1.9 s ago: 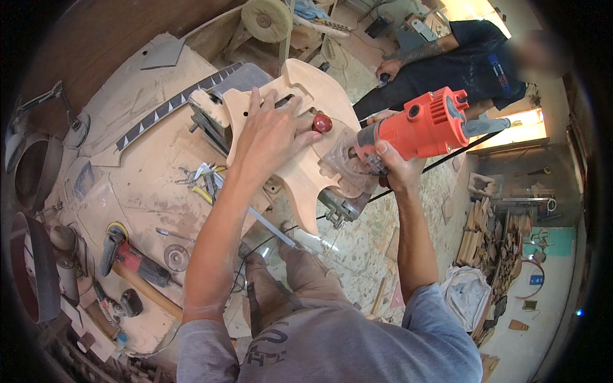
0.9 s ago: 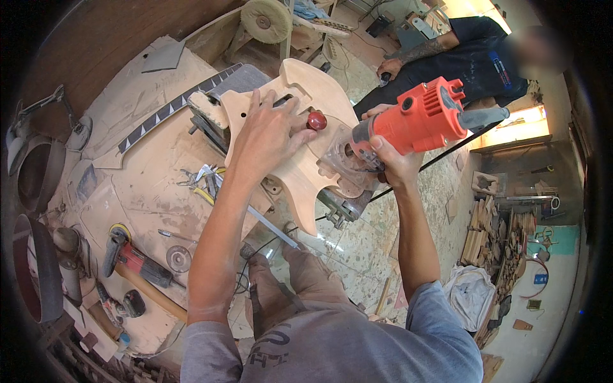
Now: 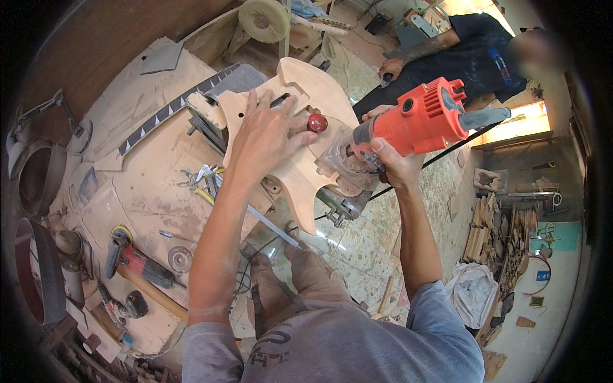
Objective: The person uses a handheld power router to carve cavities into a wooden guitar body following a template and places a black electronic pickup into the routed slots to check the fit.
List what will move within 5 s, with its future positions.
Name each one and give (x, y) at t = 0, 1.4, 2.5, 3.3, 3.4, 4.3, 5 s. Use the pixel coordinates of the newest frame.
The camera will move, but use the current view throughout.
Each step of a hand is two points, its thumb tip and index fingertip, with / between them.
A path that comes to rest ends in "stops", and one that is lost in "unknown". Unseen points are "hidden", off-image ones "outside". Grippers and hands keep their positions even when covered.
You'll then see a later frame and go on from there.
orange handheld router with clear base and red knob: (402, 129) (398, 137) (383, 119) (381, 121) (377, 114) (381, 122) (378, 125)
left hand: (313, 140)/(305, 121) (305, 137)/(308, 117) (297, 134)/(296, 110) (295, 131)/(295, 113) (295, 129)/(292, 114) (293, 136)/(296, 113) (289, 139)/(291, 110)
right hand: (369, 140)/(383, 109) (362, 148)/(377, 116) (354, 137)/(366, 104) (349, 140)/(369, 105) (344, 134)/(361, 98) (350, 140)/(367, 104) (345, 146)/(363, 109)

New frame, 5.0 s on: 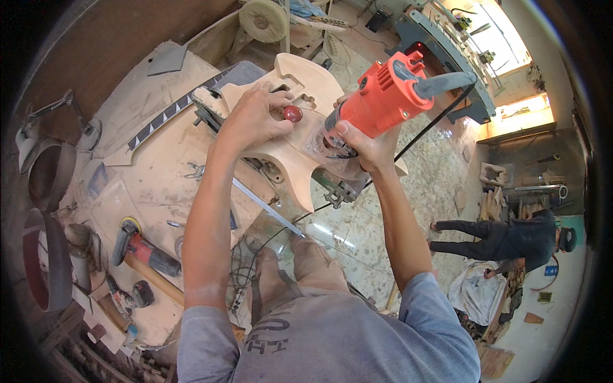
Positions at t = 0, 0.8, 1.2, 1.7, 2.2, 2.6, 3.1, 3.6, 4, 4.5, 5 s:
orange handheld router with clear base and red knob: (370, 108) (367, 103) (369, 109) (367, 111) (354, 98) (366, 115) (366, 116) (366, 115) (377, 118) (381, 124) (375, 127)
left hand: (288, 126)/(290, 100) (287, 124)/(291, 103) (283, 127)/(290, 105) (284, 130)/(287, 109) (280, 123)/(283, 104) (283, 133)/(288, 115) (280, 133)/(289, 118) (281, 133)/(292, 118) (289, 133)/(298, 116) (290, 135)/(295, 115) (287, 136)/(294, 119)
right hand: (335, 125)/(353, 93) (335, 120)/(352, 87) (334, 127)/(353, 93) (333, 132)/(346, 99) (321, 121)/(341, 85) (332, 134)/(348, 98) (330, 135)/(347, 99) (332, 136)/(349, 98) (344, 133)/(354, 99) (342, 139)/(356, 107) (335, 141)/(349, 111)

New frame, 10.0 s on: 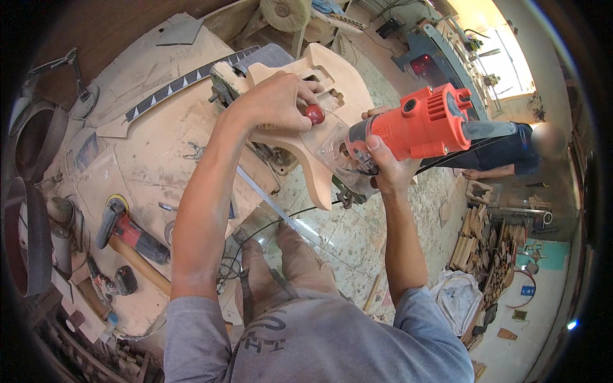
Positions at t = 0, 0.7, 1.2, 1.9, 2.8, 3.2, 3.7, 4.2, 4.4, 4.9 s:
orange handheld router with clear base and red knob: (399, 131) (404, 138) (404, 139) (407, 135) (405, 138) (403, 135) (400, 133) (401, 137) (394, 126) (384, 104)
left hand: (302, 120)/(315, 111) (305, 125)/(317, 115) (307, 124)/(316, 114) (315, 127)/(322, 110) (308, 124)/(318, 113) (306, 121)/(319, 110) (304, 120)/(316, 110) (308, 124)/(318, 111) (306, 120)/(317, 105) (304, 119)/(307, 98)
right hand: (366, 137)/(383, 111) (369, 145)/(383, 117) (369, 145)/(387, 114) (375, 142)/(389, 112) (368, 145)/(382, 118) (367, 141)/(386, 112) (365, 138)/(383, 112) (367, 142)/(384, 116) (362, 133)/(383, 107) (363, 129)/(373, 95)

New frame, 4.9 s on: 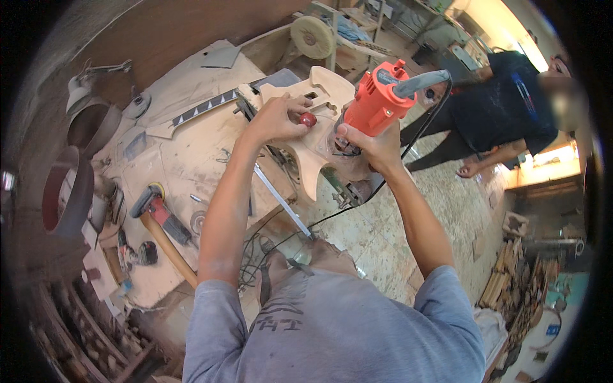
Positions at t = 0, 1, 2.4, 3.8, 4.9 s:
orange handheld router with clear base and red knob: (369, 111) (312, 108) (295, 105) (308, 98) (317, 91)
left hand: (303, 129)/(309, 113) (286, 161)/(273, 155) (282, 165)/(266, 162) (291, 160)/(278, 157) (303, 155)/(285, 152)
right hand: (338, 130)/(353, 103) (330, 144)/(316, 120) (325, 141)/(299, 114) (338, 135)/(316, 113) (341, 131)/(317, 105)

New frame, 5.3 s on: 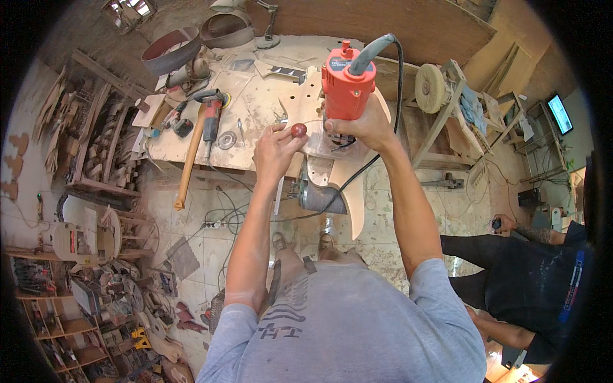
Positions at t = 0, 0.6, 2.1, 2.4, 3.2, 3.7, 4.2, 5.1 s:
orange handheld router with clear base and red knob: (345, 96) (319, 93) (305, 94) (303, 94) (304, 94) (312, 92) (315, 91) (318, 93)
left hand: (305, 139)/(294, 129) (286, 134)/(281, 127) (276, 135)/(273, 127) (275, 135)/(273, 128) (275, 135)/(273, 128) (278, 135)/(275, 126) stops
right hand: (324, 128)/(327, 96) (301, 121)/(307, 101) (290, 124)/(296, 98) (289, 123)/(295, 103) (288, 123)/(295, 106) (289, 124)/(294, 99) (292, 123)/(297, 97) (291, 127)/(298, 97)

